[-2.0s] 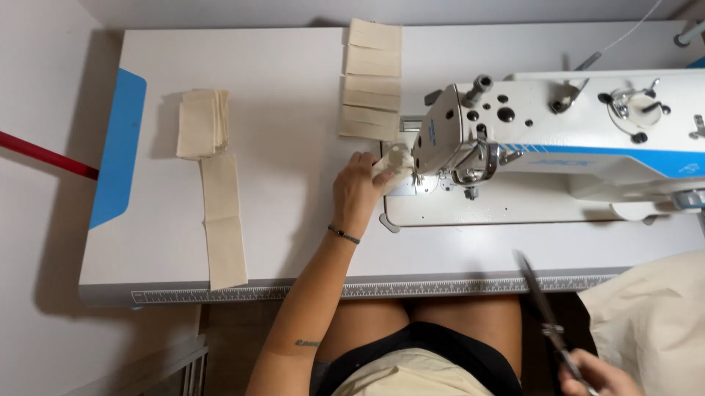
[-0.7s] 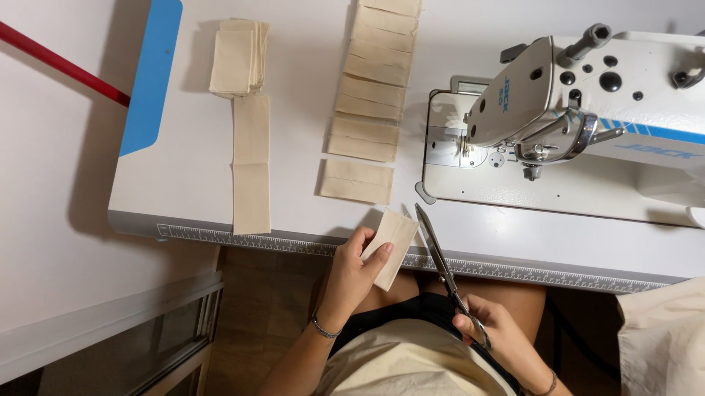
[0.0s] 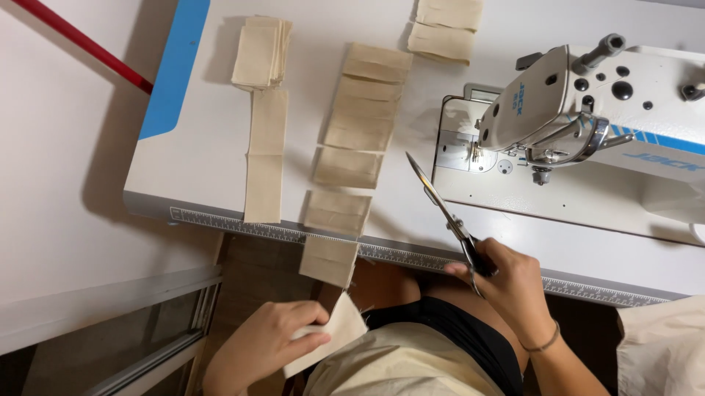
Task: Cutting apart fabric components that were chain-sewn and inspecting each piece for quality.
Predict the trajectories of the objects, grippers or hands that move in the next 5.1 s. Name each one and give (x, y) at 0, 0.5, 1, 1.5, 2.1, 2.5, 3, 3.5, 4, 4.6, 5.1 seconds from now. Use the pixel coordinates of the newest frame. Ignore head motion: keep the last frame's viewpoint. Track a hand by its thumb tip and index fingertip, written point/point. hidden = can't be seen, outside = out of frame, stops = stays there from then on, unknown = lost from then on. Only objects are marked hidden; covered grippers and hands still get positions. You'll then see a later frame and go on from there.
large metal scissors: (455, 228) (408, 225) (440, 229) (447, 249) (474, 253) (490, 254) (483, 263) (455, 248) (451, 243) (456, 230) (461, 223)
chain of sewn cream fabric pieces: (348, 171) (353, 174) (358, 178) (363, 182) (367, 201) (368, 207) (375, 228) (369, 232) (363, 225) (369, 234) (371, 230)
long unfolded cream fabric strip: (266, 155) (266, 155) (266, 155) (266, 155) (242, 186) (247, 190) stops
folded cream fabric piece: hidden hidden hidden outside (378, 49) (367, 61) (401, 106) stops
folded cream fabric piece: hidden hidden hidden (391, 14) (349, 109) (351, 137) (373, 157) (365, 158) (370, 150) (376, 166) (379, 165)
right hand: (448, 271)/(484, 266) (411, 266)/(439, 252) (436, 275)/(464, 279) (437, 288)/(460, 296) (468, 295)/(490, 299) (483, 299)/(506, 301) (499, 295)/(508, 307) (471, 278)/(489, 294) (463, 274)/(457, 282) (468, 261)/(474, 270) (469, 260)/(510, 261)

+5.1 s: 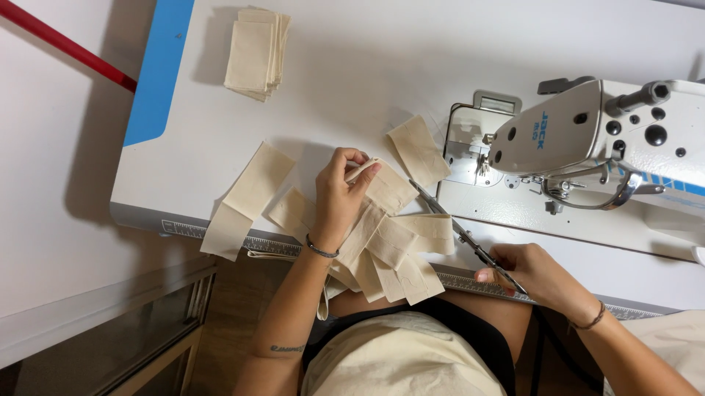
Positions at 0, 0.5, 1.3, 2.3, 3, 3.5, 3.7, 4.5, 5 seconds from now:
large metal scissors: (465, 238) (499, 253) (499, 231) (496, 260) (495, 243) (484, 241) (493, 243) (487, 278) (474, 262)
folded cream fabric piece: (387, 186) (417, 166) (382, 133) (376, 139) stops
folded cream fabric piece: hidden (444, 225) (444, 225) (469, 197) (459, 186) (456, 182) (428, 131) (431, 125) (431, 125)
folded cream fabric piece: hidden hidden hidden (452, 237) (452, 237) (452, 237) (452, 237) (466, 200) (463, 192)
left hand: (374, 165)/(361, 164) (391, 147)/(375, 157) (380, 142)/(357, 121) (445, 201)/(431, 188) (429, 174)/(426, 163) (424, 169)/(421, 159) (405, 152)/(400, 129) (441, 198)/(429, 187) (443, 193)/(428, 183)
right hand: (473, 276)/(513, 278) (501, 310)/(544, 288) (508, 288)/(552, 269) (500, 314)/(546, 298) (500, 294)/(545, 280) (490, 290)/(535, 281) (496, 299)/(545, 284) (494, 327)/(533, 319) (480, 308)/(527, 302)

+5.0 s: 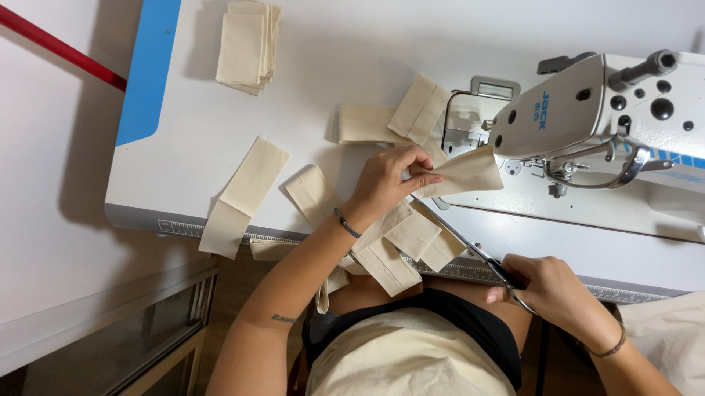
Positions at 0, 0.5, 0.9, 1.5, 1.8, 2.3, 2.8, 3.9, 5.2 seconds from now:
large metal scissors: (476, 250) (476, 247) (476, 245) (495, 279) (486, 277) (497, 280) (452, 288) (454, 286) (464, 286)
chain of sewn cream fabric pieces: (380, 242) (380, 241) (380, 240) (380, 240) (378, 241) (378, 234) (372, 244) (383, 252) (390, 263)
folded cream fabric piece: (463, 174) (465, 171) (465, 160) (432, 131) stops
folded cream fabric piece: hidden hidden hidden hidden hidden (389, 212) (374, 203) (394, 250) (402, 282)
folded cream fabric piece: hidden hidden hidden hidden hidden hidden (423, 188) (466, 196) (470, 211)
left hand: (442, 180)/(426, 170) (441, 178)/(425, 170) (436, 170)/(423, 159) (431, 183)/(404, 179) (424, 224)/(403, 182) (387, 206)/(381, 188) (374, 172)/(382, 184) (397, 224)/(386, 233) (401, 269)/(389, 272)
right hand: (483, 295)/(531, 288) (484, 293)/(531, 282) (483, 290)/(533, 280) (505, 327)/(552, 318) (497, 328)/(543, 321) (506, 327)/(534, 325) (497, 338)/(482, 340) (499, 330)/(477, 339) (510, 323)/(511, 322)

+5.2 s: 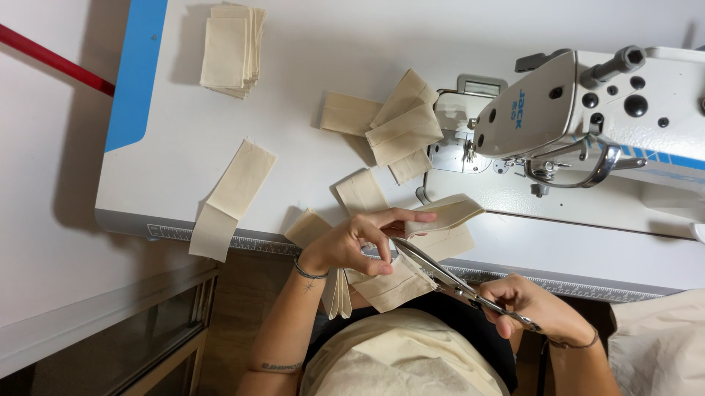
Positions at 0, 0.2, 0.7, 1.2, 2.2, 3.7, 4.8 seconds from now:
large metal scissors: (458, 286) (463, 274) (470, 267) (474, 290) (507, 276) (504, 282) (516, 260)
chain of sewn cream fabric pieces: (380, 264) (380, 255) (374, 242) (378, 243) (387, 248) (403, 259) (386, 267)
folded cream fabric piece: (392, 284) (399, 264) (390, 152) (384, 135) stops
folded cream fabric piece: (446, 213) (438, 194) (426, 200) stops
folded cream fabric piece: hidden hidden hidden hidden (458, 235) (502, 221) (411, 178)
left hand: (391, 271)/(379, 274) (400, 249)/(388, 255) (366, 147)/(366, 133) (424, 201)/(401, 181) (433, 257)/(426, 216) (462, 223)/(459, 214) (390, 209)/(391, 208)
right hand: (503, 323)/(505, 322) (498, 317)/(504, 313) (488, 308)/(497, 315) (502, 339)/(505, 332) (518, 322)/(539, 322) (510, 328)/(558, 322) (501, 271)/(537, 275)

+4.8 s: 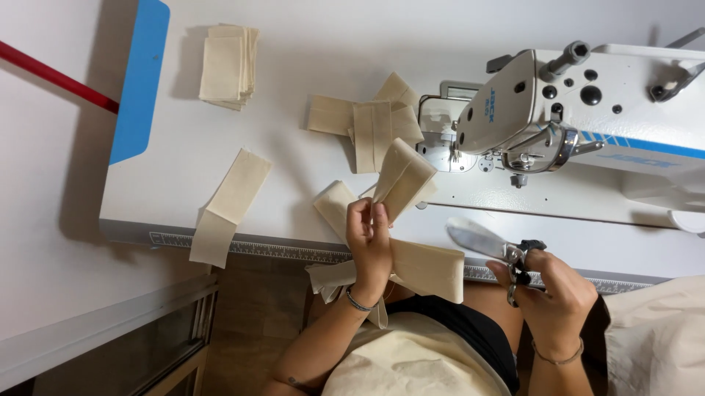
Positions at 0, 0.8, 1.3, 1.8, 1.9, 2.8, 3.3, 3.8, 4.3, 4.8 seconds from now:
large metal scissors: (504, 252) (433, 170) (452, 196) (434, 168) (474, 202) (450, 304) (438, 293) (428, 278) (432, 261) (463, 296)
chain of sewn cream fabric pieces: (380, 264) (384, 269) (385, 259) (395, 274) (399, 271) (384, 251) (382, 243) (381, 240) (380, 237) (392, 237)
folded cream fabric piece: (402, 179) (361, 75) stops
left hand: (382, 207)/(383, 207) (369, 224)/(371, 227) (433, 249)/(434, 227) (423, 236)/(419, 254) (405, 208)/(410, 213) (389, 211)/(403, 206) (380, 201)/(387, 220) (372, 195)/(384, 219) (368, 191)/(382, 214) (398, 204)/(415, 191)
right hand: (490, 263)/(525, 266) (421, 238)/(454, 219) (477, 214)/(498, 218) (471, 184)/(494, 199) (471, 248)/(520, 232) (527, 332)/(491, 358) (487, 324)/(458, 346) (472, 308)/(446, 330) (461, 294)/(442, 315) (509, 334)/(482, 347)

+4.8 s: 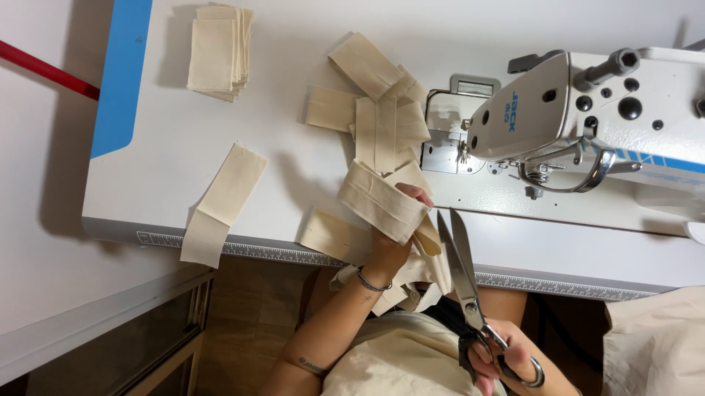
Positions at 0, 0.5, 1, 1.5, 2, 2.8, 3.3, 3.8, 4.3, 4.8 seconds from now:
large metal scissors: (469, 306) (447, 306) (439, 289) (459, 253) (489, 235) (343, 204) (412, 216) (495, 253) (470, 198) (475, 307)
chain of sewn cream fabric pieces: (397, 244) (387, 251) (389, 256) (396, 257) (400, 262) (391, 265) (392, 261) (413, 267) (395, 276) (385, 268)
folded cream fabric piece: hidden hidden hidden (428, 244) (470, 216) (415, 110) stops
folded cream fabric piece: (382, 202) (369, 217) (369, 233) (369, 222) (378, 217) (362, 217) (359, 143) (365, 150) stops
left hand: (404, 210)/(421, 195) (391, 195)/(451, 196) (367, 218)/(458, 199) (416, 183)/(445, 186) (427, 163)/(442, 164) (439, 184)/(437, 202) (401, 169)/(416, 169) (397, 200)/(432, 200) (410, 252)/(411, 241) (401, 224)/(391, 228)
right hand: (518, 352)/(486, 357) (484, 356)/(476, 363) (469, 336)/(465, 341) (428, 288)/(458, 284) (470, 253)/(484, 253) (381, 217)/(390, 208) (401, 264)/(444, 227) (461, 264)/(488, 262) (459, 228)/(481, 234) (521, 358)/(498, 352)

